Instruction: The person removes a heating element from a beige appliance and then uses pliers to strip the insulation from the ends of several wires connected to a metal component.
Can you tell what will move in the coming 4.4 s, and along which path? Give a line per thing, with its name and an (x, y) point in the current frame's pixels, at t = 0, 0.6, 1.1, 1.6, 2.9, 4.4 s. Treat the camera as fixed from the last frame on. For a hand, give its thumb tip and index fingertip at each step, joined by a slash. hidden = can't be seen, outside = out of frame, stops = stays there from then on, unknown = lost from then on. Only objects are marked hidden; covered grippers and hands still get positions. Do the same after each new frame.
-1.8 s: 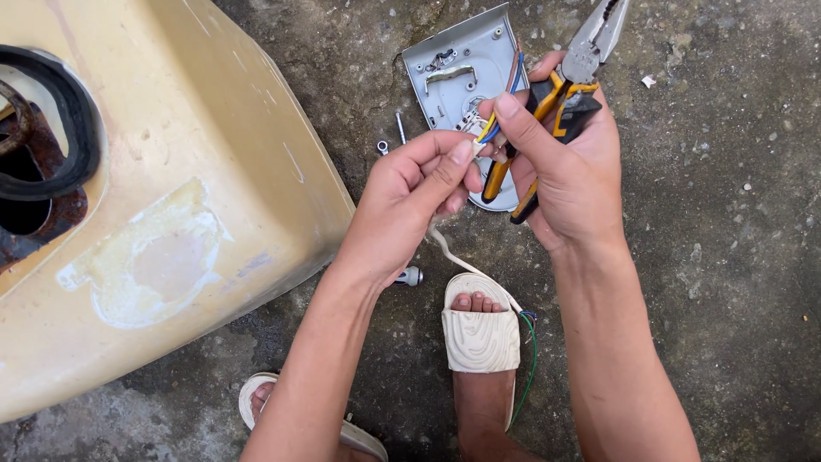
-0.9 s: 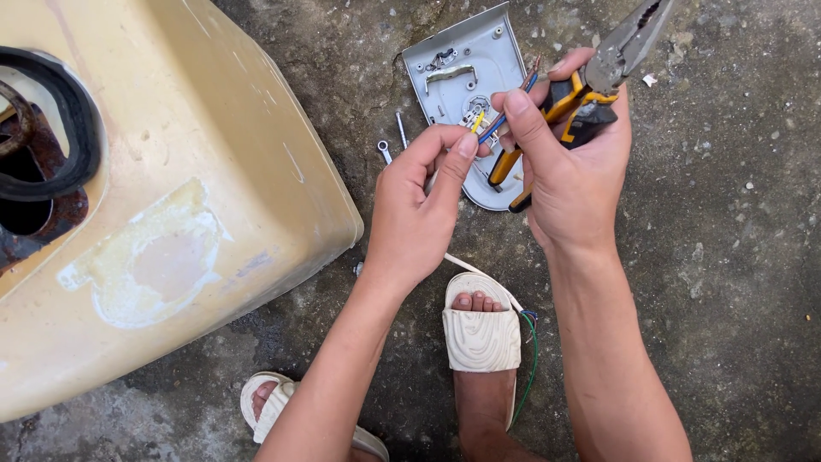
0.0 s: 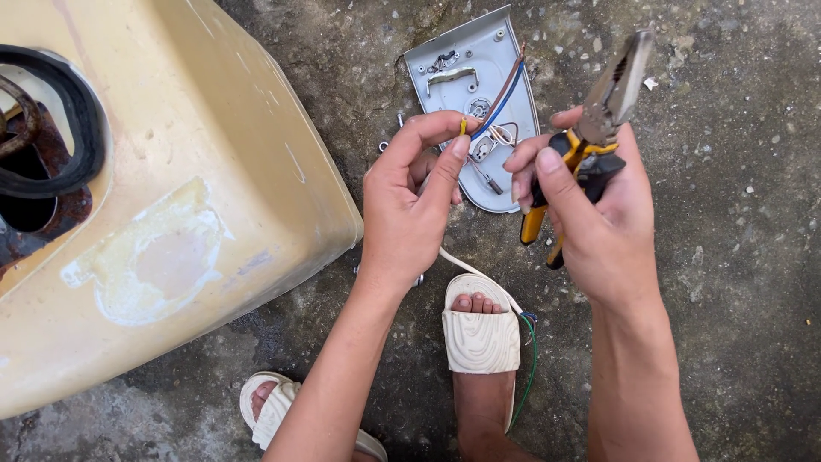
pliers with yellow and black handles: (586, 148) (510, 160) (500, 157) (490, 163) (480, 176) (470, 177)
white power cable with coloured cores: (446, 255) (449, 257) (440, 254) (450, 261) (440, 255) (423, 269)
left hand: (461, 144)/(468, 130) (467, 145)/(470, 146) (467, 155)/(463, 150) (455, 158)/(453, 167) (446, 182)/(448, 183) (445, 209)/(441, 229)
right hand: (545, 159)/(552, 132) (525, 194)/(510, 144) (518, 186)/(508, 128) (485, 179)/(496, 146) (481, 200)/(476, 161) (461, 130)/(451, 137)

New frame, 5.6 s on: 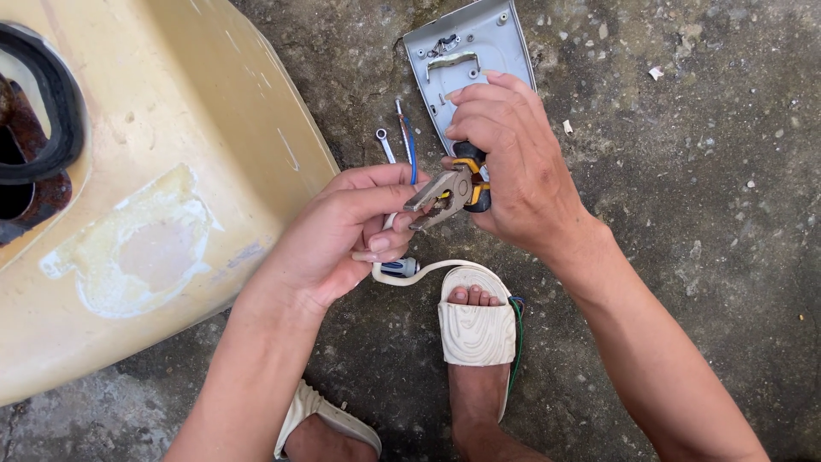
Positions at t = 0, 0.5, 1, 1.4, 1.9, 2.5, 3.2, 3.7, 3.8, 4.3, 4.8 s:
pliers with yellow and black handles: (464, 186) (466, 179) (478, 186) (493, 208) (485, 174) (509, 192) (564, 183) (503, 151) (505, 146) (495, 146) (488, 169)
white power cable with coloured cores: (408, 280) (419, 257) (442, 258) (430, 258) (427, 258) (431, 260) (433, 249) (427, 243) (424, 240) (415, 246) (417, 253)
left hand: (421, 198)/(426, 192) (438, 169)/(412, 192) (451, 181)/(425, 198) (472, 179)/(470, 216) (455, 179)/(456, 198) (460, 200)/(489, 220) (460, 176)/(480, 176) (453, 117)/(456, 133) (456, 108)/(462, 131) (456, 119)/(457, 141) (451, 137)/(440, 156)
right hand: (449, 155)/(451, 135) (443, 187)/(450, 170) (460, 201)/(463, 179) (478, 240)/(459, 236) (464, 181)/(466, 159) (515, 212)/(473, 194) (525, 193)/(523, 163) (475, 160)/(482, 122) (484, 155)/(488, 113) (474, 163)/(477, 139) (464, 183)/(458, 167)

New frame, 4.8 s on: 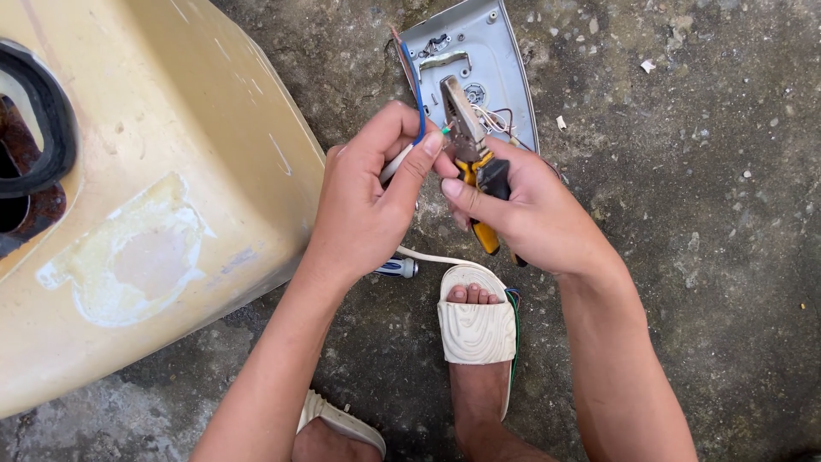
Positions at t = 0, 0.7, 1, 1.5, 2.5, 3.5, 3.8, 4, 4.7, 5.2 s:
pliers with yellow and black handles: (476, 167) (540, 139) (532, 139) (558, 130) outside (531, 39) outside outside (443, 31) (436, 48)
white power cable with coloured cores: (410, 253) (446, 250) (475, 256) (493, 201) (253, 129) stops
short white wire piece: hidden hidden hidden hidden outside (471, 86) (426, 49) (381, 7) (356, 13) (378, 8)
left hand: (437, 136)/(427, 156) (453, 171)/(440, 186) (450, 174)/(449, 191) (479, 155)/(478, 160) (456, 160)/(438, 109) (441, 94)/(441, 81) (437, 61)/(406, 2) outside outside/(366, 20) (369, 59)/(369, 31)
right hand: (452, 182)/(447, 166) (469, 154)/(504, 136) (483, 166)/(503, 137) (519, 125)/(530, 125) (658, 16)/outside (482, 82)/(497, 56) (444, 24)/(442, 9) (443, 13)/outside (395, 61)/outside (400, 77)/(401, 49)

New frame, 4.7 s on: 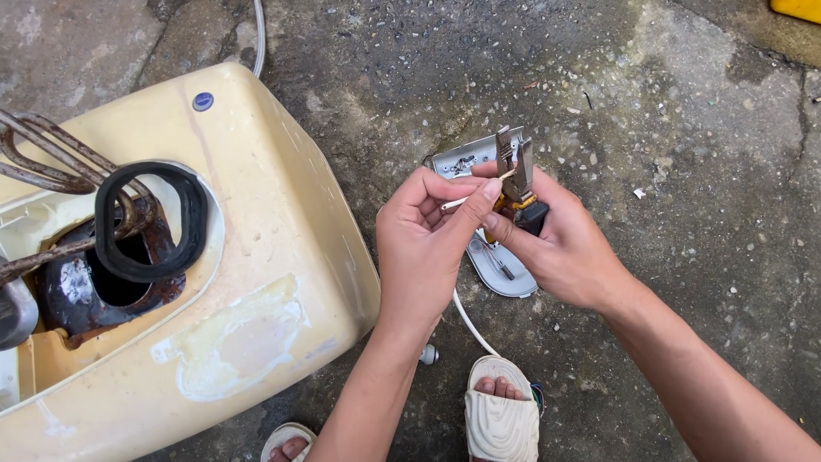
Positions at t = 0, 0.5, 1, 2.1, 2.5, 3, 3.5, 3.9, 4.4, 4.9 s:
pliers with yellow and black handles: (520, 200) (506, 203) (499, 217) (483, 208) (481, 211) (489, 215) (479, 220) (482, 212) (516, 238) (489, 246)
short white wire piece: (472, 195) (482, 189) hidden hidden hidden (467, 195) (456, 193) (448, 206) (438, 223) (426, 242)
left hand: (493, 185)/(471, 193) (464, 214)/(471, 200) (453, 219)/(464, 220) (439, 200)/(451, 201) (448, 200)/(455, 207) (456, 204)/(456, 231) (438, 213)/(440, 221) (452, 200)/(449, 241) (494, 301)/(495, 339) (448, 241)/(446, 251)
right hand: (482, 215)/(474, 171) (476, 220)/(477, 199) (468, 232)/(484, 224) (457, 236)/(464, 228) (449, 226)/(457, 220) (450, 235)/(449, 229) (441, 246)/(442, 231) (446, 216)/(457, 221) (492, 200)/(474, 204) (448, 274)/(435, 217)

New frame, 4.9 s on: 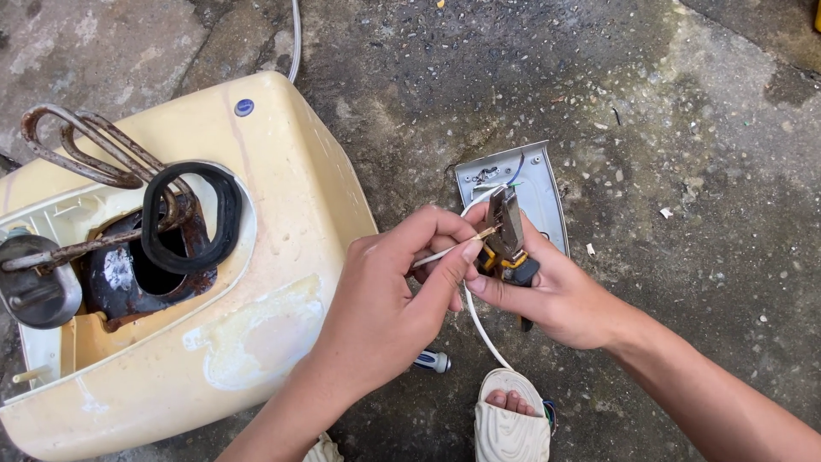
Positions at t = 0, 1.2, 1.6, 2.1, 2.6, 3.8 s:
pliers with yellow and black handles: (511, 257) (489, 255) (486, 254) (507, 257) (512, 242) (516, 225)
short white wire piece: (452, 249) (466, 234) (413, 268) (514, 290) (435, 276) (447, 279)
left hand: (472, 249)/(470, 259) (454, 246)/(446, 258) (458, 243)/(463, 280) (488, 299)/(486, 331) (473, 266)/(482, 273) (494, 259)/(502, 286)
right hand: (469, 282)/(460, 226) (453, 282)/(442, 262) (461, 267)/(458, 257) (476, 276)/(473, 237) (479, 250)/(484, 226) (475, 242)/(488, 208)

